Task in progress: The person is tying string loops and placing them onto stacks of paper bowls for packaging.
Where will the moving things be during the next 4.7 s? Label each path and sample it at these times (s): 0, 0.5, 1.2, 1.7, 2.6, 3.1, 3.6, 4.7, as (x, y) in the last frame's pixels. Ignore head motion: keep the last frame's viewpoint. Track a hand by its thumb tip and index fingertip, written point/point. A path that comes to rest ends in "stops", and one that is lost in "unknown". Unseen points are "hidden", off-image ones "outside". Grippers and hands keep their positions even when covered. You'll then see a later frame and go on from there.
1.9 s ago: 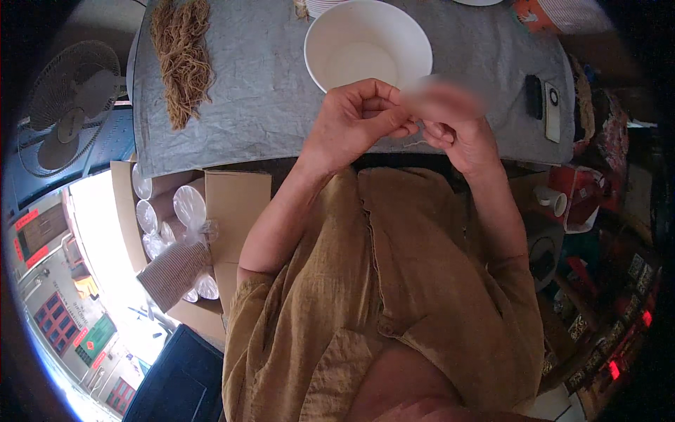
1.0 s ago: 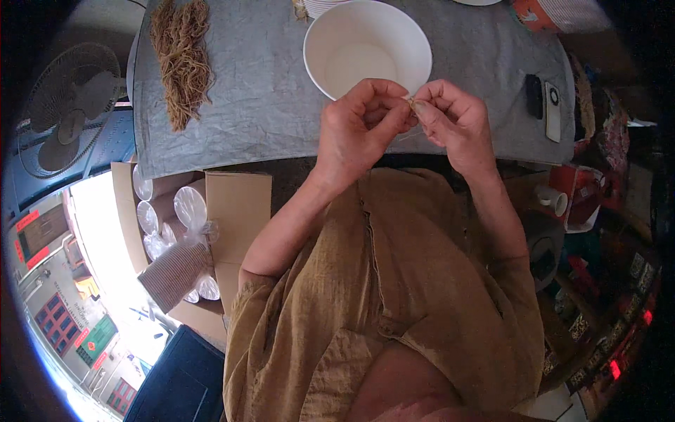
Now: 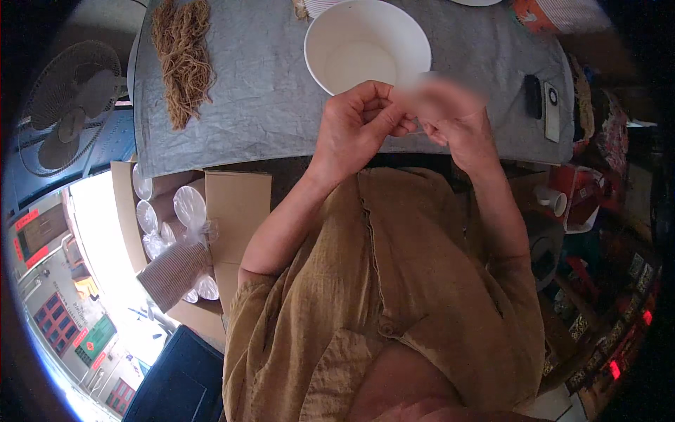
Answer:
piece of jute string: (415, 122) (415, 122) (412, 102) (413, 106) (420, 91) (425, 89) (420, 92) (446, 101)
left hand: (401, 103)/(406, 103) (398, 101)/(403, 100) (401, 102)/(405, 103) (404, 107)/(406, 107) (406, 90)/(420, 88) (412, 80)/(417, 86) (410, 79)/(412, 84) (398, 119)/(394, 102)
right hand: (421, 97)/(413, 102) (428, 96)/(419, 102) (425, 97)/(417, 104) (421, 97)/(416, 105) (433, 73)/(426, 76) (438, 76)/(433, 81) (429, 85)/(421, 86) (506, 102)/(502, 98)

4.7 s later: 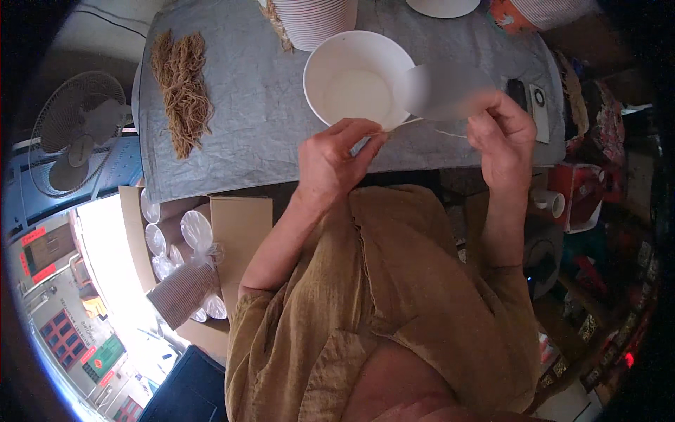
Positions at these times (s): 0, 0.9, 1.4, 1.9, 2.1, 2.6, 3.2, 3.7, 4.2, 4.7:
orange paper bucket with white interior: (359, 81) (359, 81) (359, 81) (359, 81) (359, 81) (327, 78) (321, 101) (321, 100) (319, 99) (316, 87)
piece of jute string: (417, 120) (436, 86) (417, 88) (367, 152) (369, 151) (345, 35) (321, 79) (321, 82) (321, 84) (327, 132)
left hand: (377, 142)/(372, 126) (372, 147)/(373, 146) (330, 146)/(326, 145) (353, 158)/(350, 155) (353, 157)/(352, 155) (280, 113)/(285, 104) (304, 167)/(315, 151) (307, 166)/(317, 150) (305, 165)/(316, 149) (308, 150)/(323, 136)
right hand: (472, 113)/(468, 110) (467, 104)/(455, 81) (461, 102)/(448, 81) (375, 152)/(367, 155) (382, 143)/(380, 149) outside (337, 132)/(345, 128) (334, 136)/(342, 132) (331, 139)/(340, 134) (334, 128)/(330, 121)

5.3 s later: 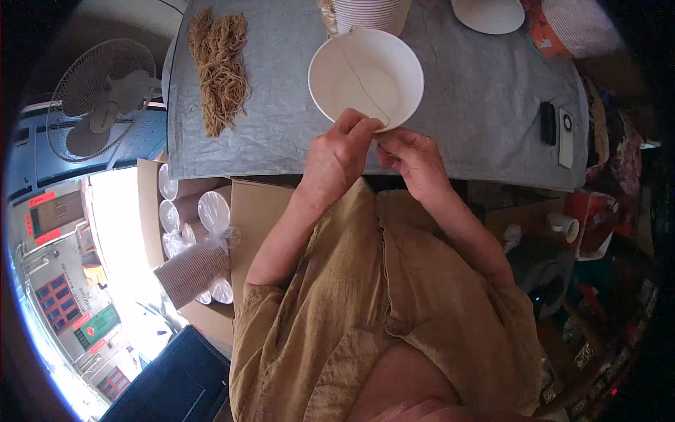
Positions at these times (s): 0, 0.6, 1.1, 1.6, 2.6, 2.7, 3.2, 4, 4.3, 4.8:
orange paper bucket with white interior: (366, 79) (382, 84) (382, 99) stops
piece of jute string: (364, 90) (383, 105) (383, 100) (383, 98) (389, 94) (387, 96) (384, 91) (380, 102) (386, 99) (389, 101)
left hand: (370, 137)/(376, 127) (382, 134)/(381, 131) (386, 113)/(401, 118) (371, 102)/(389, 114) (377, 103)/(384, 111) (379, 107)/(381, 108) (379, 104)/(375, 98) (372, 103)/(373, 99) (376, 107)/(378, 102) (379, 105)/(382, 105)
right hand: (386, 138)/(377, 137) (412, 120)/(420, 117) (397, 125)/(399, 120) (395, 84)/(400, 87) (402, 85)/(401, 88) (396, 84)/(397, 88) (388, 89)/(390, 95) (397, 114)/(396, 98) (393, 113)/(394, 104) (397, 111)/(398, 104)

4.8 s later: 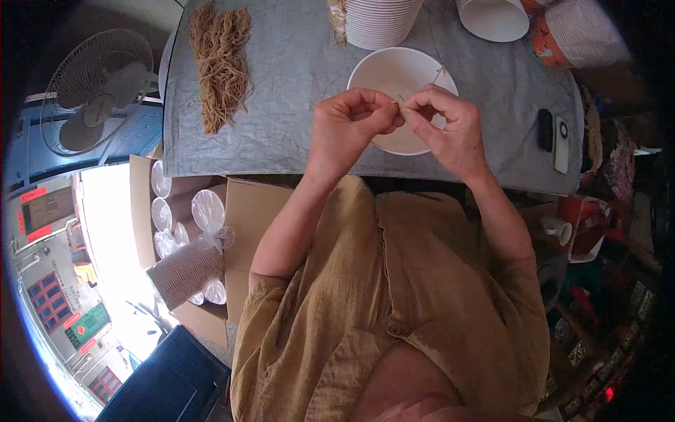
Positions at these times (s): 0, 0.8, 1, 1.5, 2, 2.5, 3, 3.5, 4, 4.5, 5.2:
piece of jute string: (401, 102) (405, 109) (406, 109) (406, 104) (422, 110) (418, 108) (416, 107) (411, 104) (412, 105) (413, 107) hidden
left hand: (391, 106)/(393, 106) (398, 117)/(398, 110) (401, 119)/(398, 111) (398, 115)/(400, 110) (405, 121)/(408, 123) (402, 113)/(408, 114) (402, 115)/(411, 118) (401, 108)/(404, 100) (401, 105)/(403, 103) (404, 107)/(404, 106) (409, 114)/(408, 107)
right hand: (409, 113)/(410, 107) (411, 112)/(408, 112) (412, 111)/(409, 111) (417, 105)/(414, 106) (439, 101)/(435, 104) (432, 103)/(430, 100) (431, 97)/(429, 93) (422, 112)/(420, 104) (420, 113)/(418, 108) (421, 111)/(418, 109) (422, 107)/(420, 109)

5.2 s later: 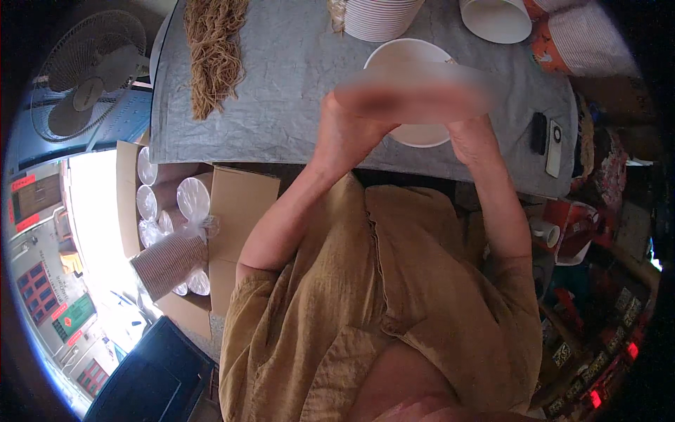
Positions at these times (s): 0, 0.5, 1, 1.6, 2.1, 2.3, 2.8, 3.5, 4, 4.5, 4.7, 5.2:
piece of jute string: hidden hidden (413, 104) (415, 110) (413, 111) (416, 112) (413, 110) (419, 109) (413, 108) (406, 107) (423, 106) (463, 98)
left hand: (405, 107)/(404, 100) (405, 107)/(406, 103) (405, 110)/(402, 104) (404, 114)/(400, 109) (406, 118)/(402, 114) (404, 117)/(400, 113) (407, 117)/(402, 114) (413, 108)/(414, 117) (406, 109)/(419, 114) (400, 110)/(416, 109) (413, 106)/(416, 107) (389, 114)/(391, 110)
right hand: (419, 101)/(416, 103) (425, 91)/(417, 96) (420, 105)/(413, 102) (425, 105)/(414, 100) (417, 112)/(416, 113) (422, 104)/(420, 109) (419, 106)/(420, 114) (427, 100)/(425, 107) (427, 98)/(425, 103) (433, 90)/(427, 93) (434, 104)/(431, 104) (480, 103)/(474, 99)

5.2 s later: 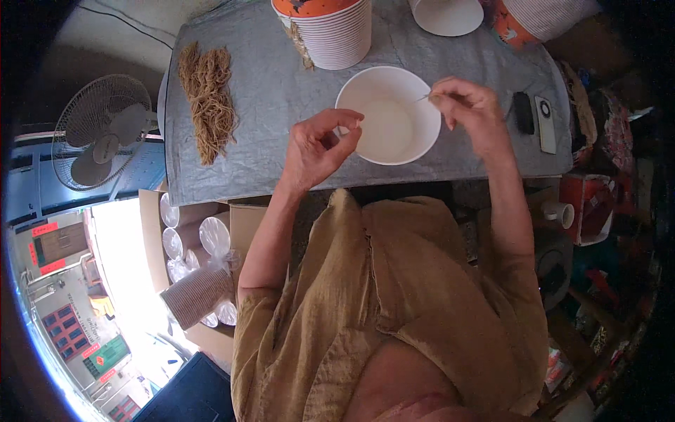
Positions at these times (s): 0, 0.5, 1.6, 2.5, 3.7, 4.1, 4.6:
orange paper bucket with white interior: (388, 115) (390, 107) outside outside outside outside outside
piece of jute string: (420, 99) (416, 93) outside outside (320, 17) (325, 21) (327, 23)
left hand: (356, 132)/(358, 128) (368, 153)/(369, 141) outside outside outside outside outside
right hand: (438, 99)/(433, 97) (453, 60)/(442, 55) unknown

